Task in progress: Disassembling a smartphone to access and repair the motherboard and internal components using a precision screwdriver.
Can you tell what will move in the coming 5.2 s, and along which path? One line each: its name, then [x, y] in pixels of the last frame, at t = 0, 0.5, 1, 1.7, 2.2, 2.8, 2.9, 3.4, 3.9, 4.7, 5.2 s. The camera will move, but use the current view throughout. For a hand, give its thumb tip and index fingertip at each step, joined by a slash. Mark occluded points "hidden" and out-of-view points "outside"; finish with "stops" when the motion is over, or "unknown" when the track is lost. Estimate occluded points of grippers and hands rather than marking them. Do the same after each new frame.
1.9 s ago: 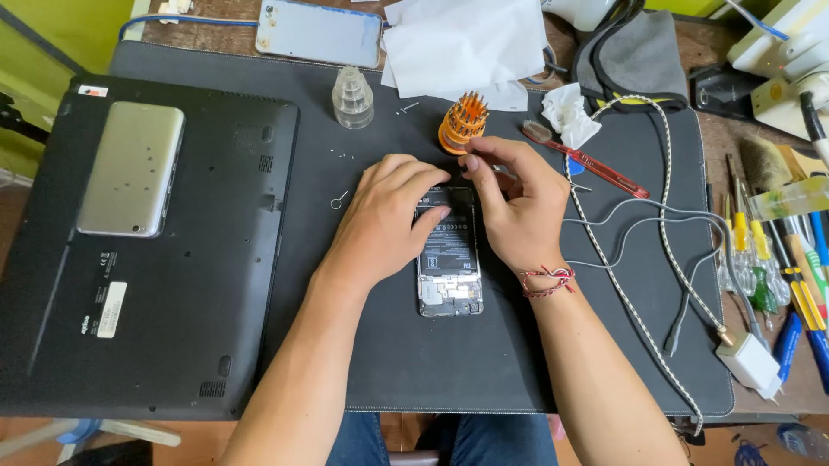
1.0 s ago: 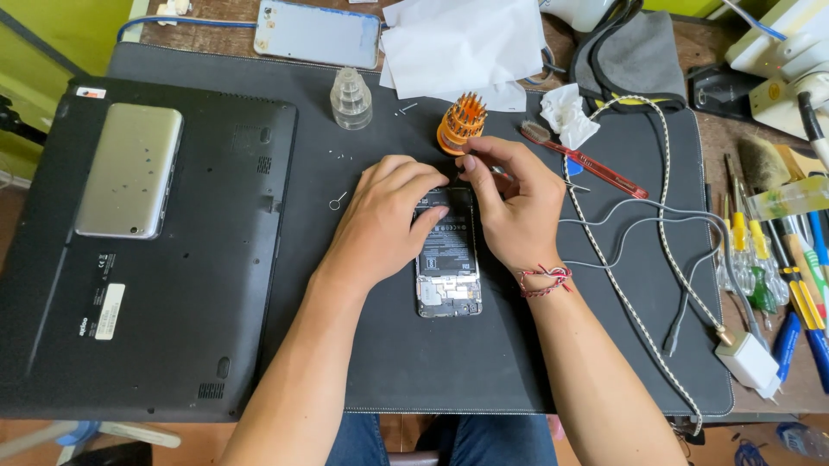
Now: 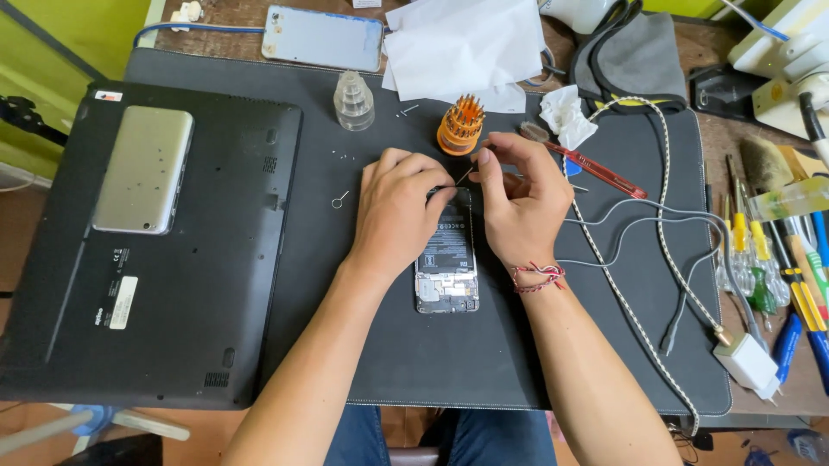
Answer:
thin black precision screwdriver: [483, 157] [483, 158] [475, 162] [473, 162] [489, 161] [488, 163] [488, 163] [484, 166] [481, 168] [484, 177] [487, 177]
left hand: [450, 193]/[451, 188] [451, 186]/[447, 190] [339, 155]/[341, 161] [332, 153]/[339, 159] [462, 225]/[453, 172] [458, 225]/[456, 182] [458, 226]/[456, 182] [456, 225]/[455, 182] [458, 227]/[455, 184] [484, 260]/[410, 207] [461, 218]/[421, 201]
right hand: [488, 152]/[494, 134] [488, 152]/[494, 133] [482, 154]/[486, 137] [476, 157]/[477, 143] [497, 152]/[505, 135] [487, 156]/[495, 145] [485, 157]/[496, 147] [478, 155]/[487, 154] [476, 162]/[475, 158] [472, 174]/[474, 172] [483, 179]/[495, 163]

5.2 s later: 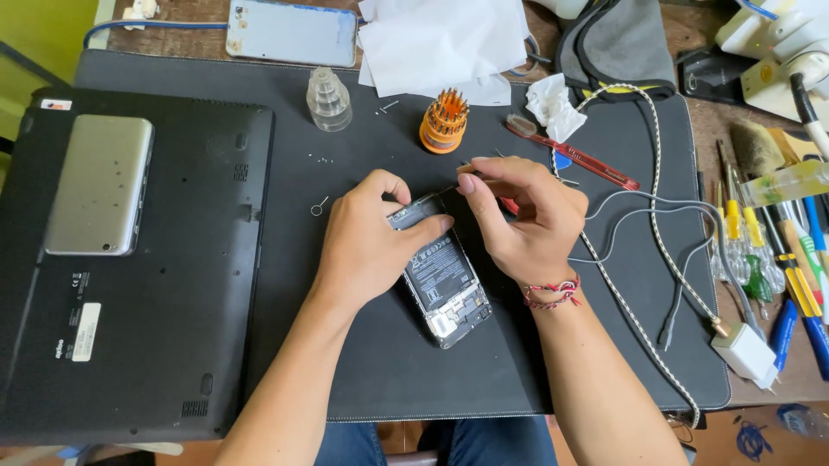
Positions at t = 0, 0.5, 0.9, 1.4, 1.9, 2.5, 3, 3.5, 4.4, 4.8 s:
opened smartphone with exposed battery: [438, 272] [402, 207] [380, 192] [376, 194] [376, 195] [383, 205] [382, 210] [382, 214] [387, 215] [394, 215]
thin black precision screwdriver: [471, 179] [459, 192] [435, 214] [437, 219] [440, 219] [453, 228] [444, 235] [451, 224] [452, 239] [456, 239]
left hand: [446, 221]/[403, 204] [417, 174]/[401, 151] [405, 182]/[395, 162] [402, 179]/[401, 165] [405, 182]/[407, 163] [411, 186]/[408, 169] [411, 189]/[411, 172] [411, 192]/[407, 178] [415, 193]/[414, 186] [421, 194]/[424, 187]
right hand: [467, 180]/[479, 163] [462, 199]/[475, 200] [442, 219]/[431, 216] [444, 226]/[432, 224] [453, 223]/[441, 224] [460, 232]/[458, 254] [449, 239]/[452, 241] [453, 229]/[430, 251] [459, 245]/[438, 270] [460, 251]/[442, 260]

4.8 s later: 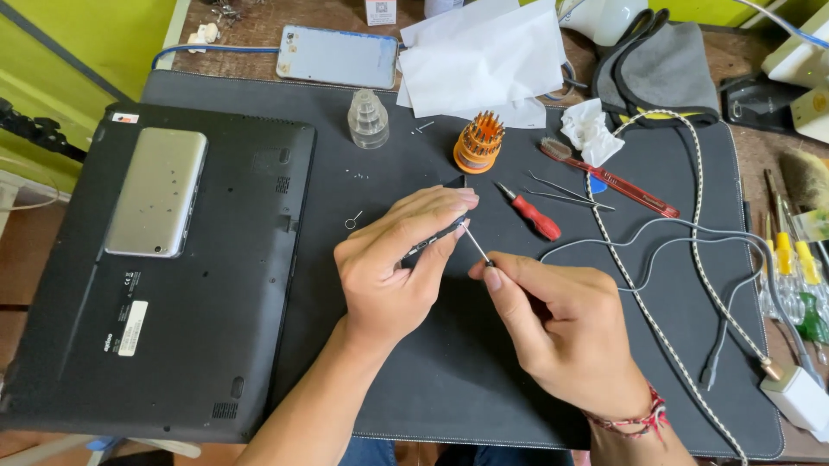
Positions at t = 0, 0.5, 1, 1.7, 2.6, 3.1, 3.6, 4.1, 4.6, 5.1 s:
opened smartphone with exposed battery: [431, 237] [432, 241] [431, 243] [421, 231] [447, 291] [437, 282] [426, 287] [441, 281] [437, 229] [446, 261]
thin black precision screwdriver: [490, 263] [495, 261] [484, 264] [542, 234] [526, 241] [521, 252] [518, 238] [511, 233] [549, 204] [533, 218]
left hand: [457, 217]/[461, 211] [458, 219]/[459, 214] [455, 220]/[460, 214] [418, 202]/[406, 195] [472, 260]/[479, 258] [454, 221]/[452, 235] [425, 187]/[436, 211] [431, 198]/[450, 199] [422, 200]/[424, 167] [446, 219]/[454, 189]
right hand: [494, 275]/[474, 283] [502, 264]/[470, 284] [491, 277]/[473, 277] [553, 237]/[545, 271] [525, 239]/[509, 237] [497, 233]/[520, 279] [482, 221]/[494, 241] [468, 252]/[473, 239] [539, 198]/[515, 189] [517, 207]/[515, 203]

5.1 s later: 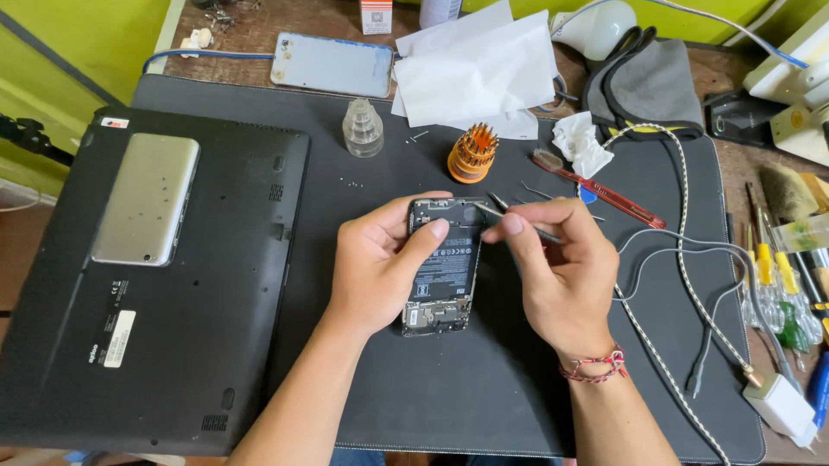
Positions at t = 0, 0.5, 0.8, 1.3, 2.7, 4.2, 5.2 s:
opened smartphone with exposed battery: [440, 268] [449, 292] [449, 296] [451, 296] stops
thin black precision screwdriver: [526, 227] [517, 240] [511, 250] [509, 251] [522, 259] stops
left hand: [441, 226]/[449, 197] [462, 249]/[473, 219] [466, 254]/[479, 223] [470, 256]/[483, 228] [479, 264]/[493, 235] [477, 262]/[488, 234] [477, 261]/[487, 231]
right hand: [510, 216]/[508, 211] [530, 238]/[507, 234] [523, 253]/[499, 248] [519, 260]/[498, 249] [538, 262]/[515, 257] [533, 264]/[511, 259] [526, 269]/[502, 258]

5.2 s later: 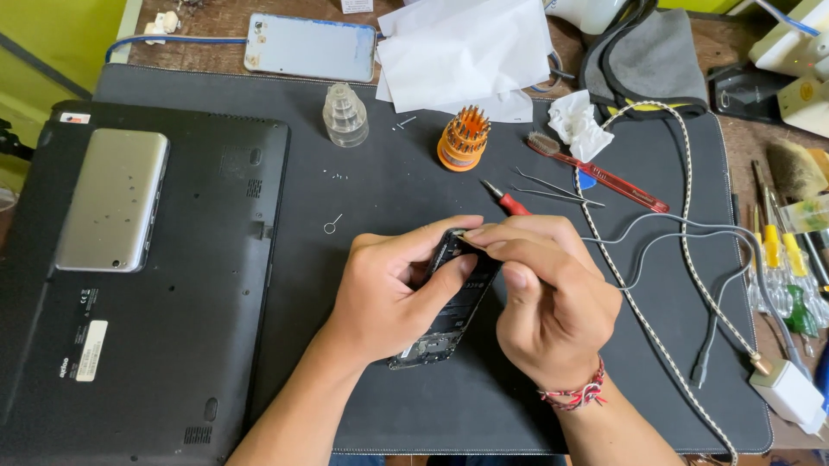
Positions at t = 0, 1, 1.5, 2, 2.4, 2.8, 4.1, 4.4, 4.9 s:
opened smartphone with exposed battery: [447, 300] [446, 300] [447, 301] [444, 301] [429, 323] [442, 334] [433, 328] stops
thin black precision screwdriver: [509, 256] [507, 257] [506, 257] [502, 255] [494, 249] [503, 261] [494, 253] [495, 246] [488, 240]
left hand: [468, 257]/[479, 224] [464, 254]/[473, 223] [464, 252]/[473, 223] [466, 249]/[471, 221] [462, 252]/[443, 260] [475, 273]/[438, 261] [469, 267]/[477, 255] [464, 250]/[466, 251] [467, 250]/[469, 252]
right hand: [521, 268]/[494, 254] [513, 259]/[495, 249] [509, 265]/[487, 249] [512, 268]/[485, 252] [476, 232]/[505, 264] [479, 241]/[512, 261] [469, 249]/[510, 266] [465, 244]/[513, 249] [502, 238]/[513, 259]

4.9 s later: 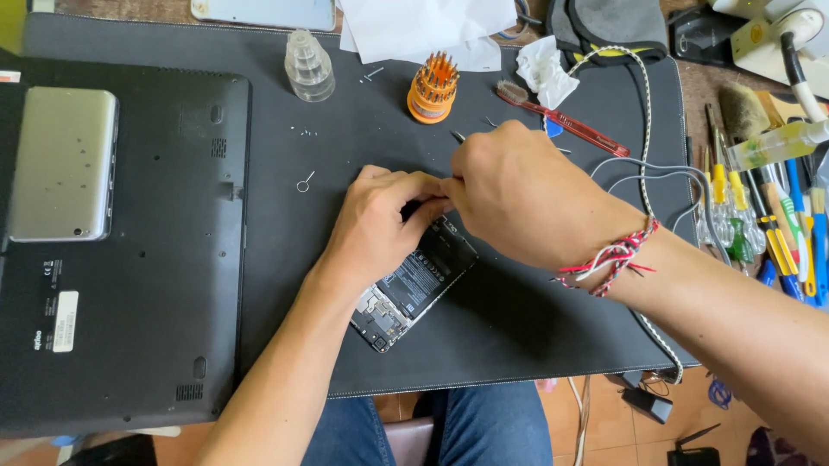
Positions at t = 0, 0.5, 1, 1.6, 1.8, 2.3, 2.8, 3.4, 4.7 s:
opened smartphone with exposed battery: [413, 277] [415, 282] [414, 283] [415, 284] [416, 284] [416, 285] [414, 283] [419, 283] [407, 233]
thin black precision screwdriver: [464, 188] [464, 200] [467, 200] [466, 198] [466, 199] [472, 202] [506, 172] [506, 238] [484, 195]
left hand: [443, 198]/[446, 199] [454, 236]/[437, 213] [458, 237]/[438, 221] [460, 238]/[443, 216] [461, 239]/[440, 211] [463, 241]/[440, 211] [465, 273]/[427, 208] [466, 260]/[420, 218] [417, 187]/[422, 179]
right hand: [477, 185]/[488, 205] [478, 206]/[496, 225] [486, 209]/[492, 222] [487, 212]/[480, 219] [485, 212]/[477, 221] [486, 213]/[481, 219] [513, 178]/[519, 176] [516, 236]/[500, 259] [492, 206]/[487, 197]

